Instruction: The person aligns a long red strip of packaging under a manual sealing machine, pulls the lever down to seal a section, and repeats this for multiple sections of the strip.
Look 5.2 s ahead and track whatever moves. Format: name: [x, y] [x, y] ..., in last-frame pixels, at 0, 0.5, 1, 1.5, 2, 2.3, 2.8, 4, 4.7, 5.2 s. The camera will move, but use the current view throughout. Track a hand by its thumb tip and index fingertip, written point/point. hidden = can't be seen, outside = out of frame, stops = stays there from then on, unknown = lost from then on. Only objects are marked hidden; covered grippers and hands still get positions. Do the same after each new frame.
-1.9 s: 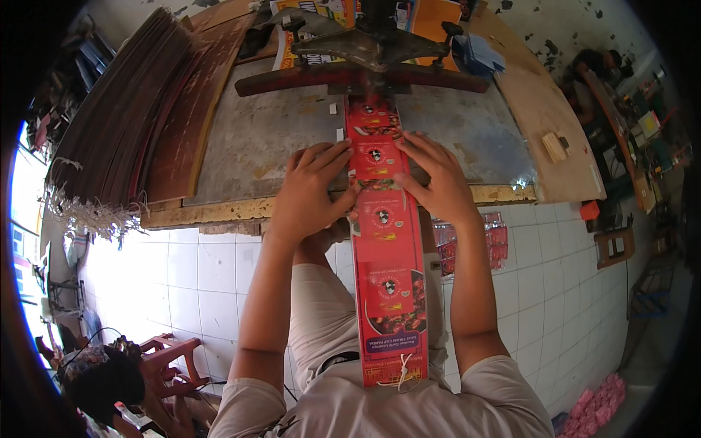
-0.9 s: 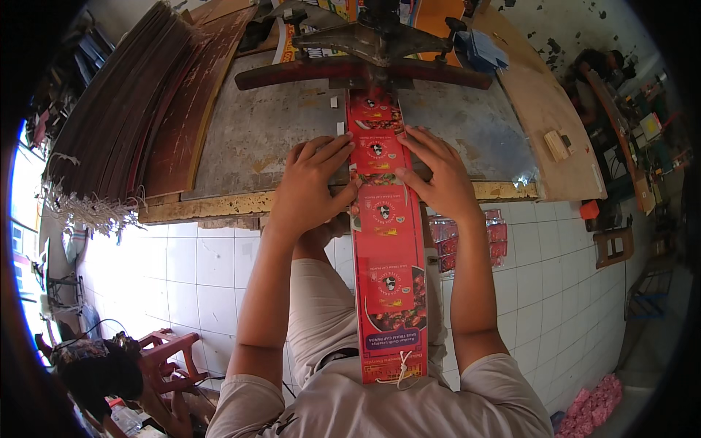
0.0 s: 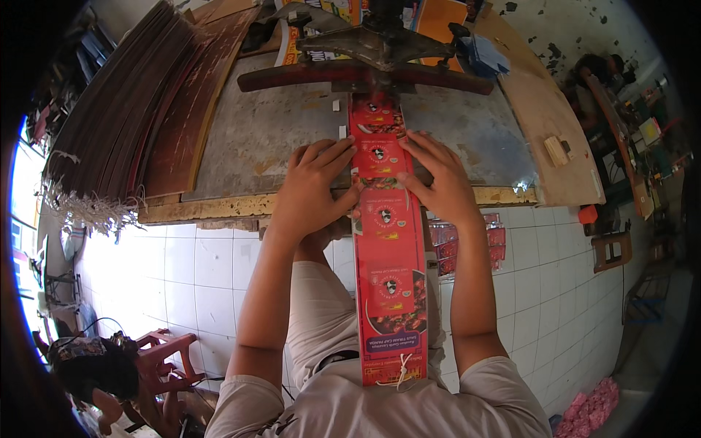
small wooden block: [556, 151] [556, 151] [556, 151] [556, 151] [556, 151] [556, 151] [551, 149] [412, 180] stops

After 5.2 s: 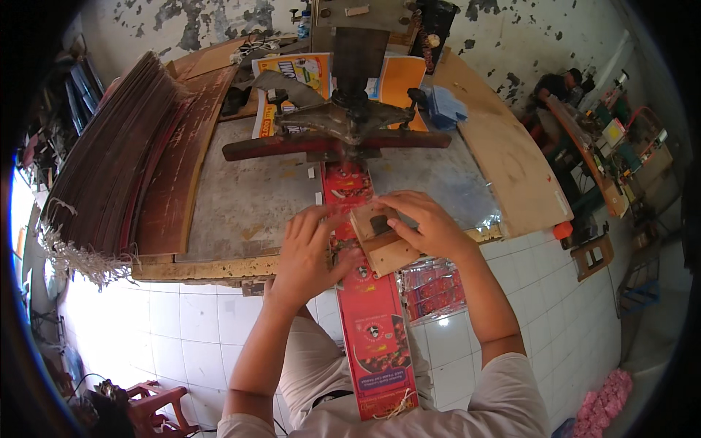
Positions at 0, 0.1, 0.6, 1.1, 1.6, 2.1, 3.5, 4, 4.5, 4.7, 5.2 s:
small wooden block: [383, 238] [383, 238] [383, 238] [384, 237] [383, 237] [383, 237] [383, 237] [382, 234] [371, 251] [364, 263] [363, 268]
left hand: [351, 252]/[344, 215] [361, 252]/[359, 216] [355, 241]/[359, 223] [357, 240]/[362, 227] [360, 235]/[369, 223] [360, 236]/[370, 226] [356, 240]/[358, 217] [335, 270]/[330, 242] [315, 261]/[311, 239] [319, 264]/[315, 244] [343, 275]/[345, 253]
right hand: [392, 224]/[376, 197] [392, 224]/[375, 194] [391, 235]/[391, 194] [389, 237]/[400, 199] [382, 240]/[396, 203] [379, 243]/[398, 207] [402, 237]/[407, 212] [388, 274]/[388, 253] [384, 290]/[381, 272] [382, 298]/[380, 280] [384, 268]/[380, 247]

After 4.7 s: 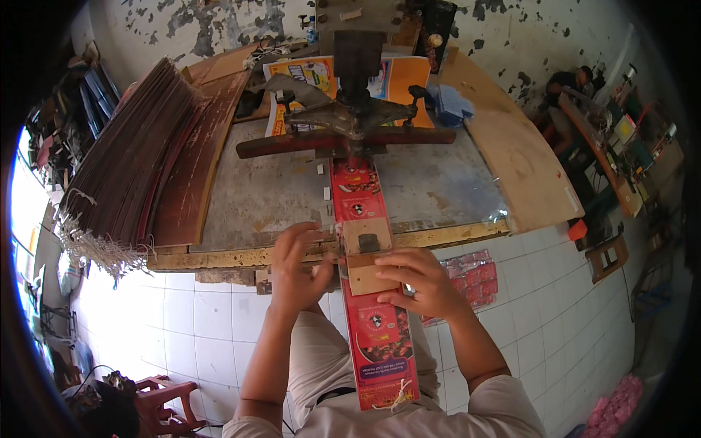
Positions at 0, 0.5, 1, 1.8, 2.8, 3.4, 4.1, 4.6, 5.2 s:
small wooden block: [370, 255] [371, 256] [373, 255] [371, 256] [383, 235] [359, 217] [352, 181] stops
left hand: [327, 255]/[323, 235] [349, 266]/[352, 245] [352, 268]/[355, 247] [345, 266]/[349, 252] [338, 262]/[336, 236] [344, 262]/[342, 236] stops
right hand: [387, 289]/[384, 271] [390, 261]/[386, 239] [393, 260]/[390, 242] [391, 260]/[387, 242] [391, 287]/[396, 258] [373, 250]/[372, 225] [359, 201]/[362, 183] stops

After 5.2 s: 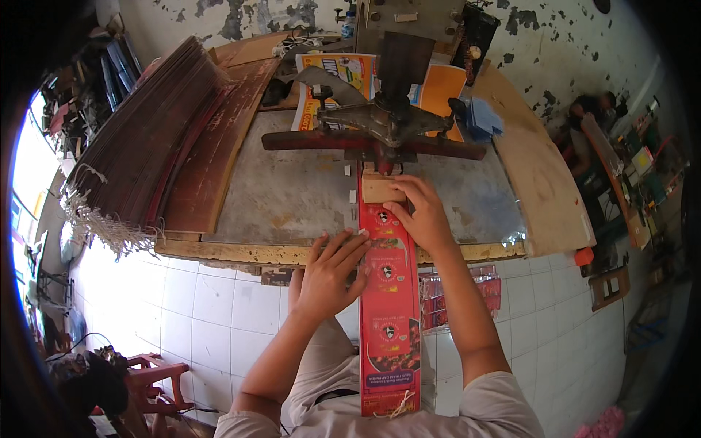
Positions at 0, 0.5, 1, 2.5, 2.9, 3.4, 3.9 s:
long red packaging strip: [388, 277] [386, 276] [386, 276] [386, 276] [388, 275] [388, 244] [384, 236]
small wooden block: [383, 187] [480, 224] [541, 208] stops
left hand: [363, 269]/[366, 243] [348, 284]/[345, 256] [349, 280]/[347, 256] [351, 279]/[349, 258] [350, 279]/[350, 255] [361, 267]/[363, 240] [364, 266]/[362, 235]
right hand: [387, 206]/[394, 188] [483, 254]/[493, 240] [538, 217]/[548, 206] [486, 276]/[496, 264] [413, 326]/[428, 292] [410, 277]/[416, 250] [402, 252]/[406, 225]

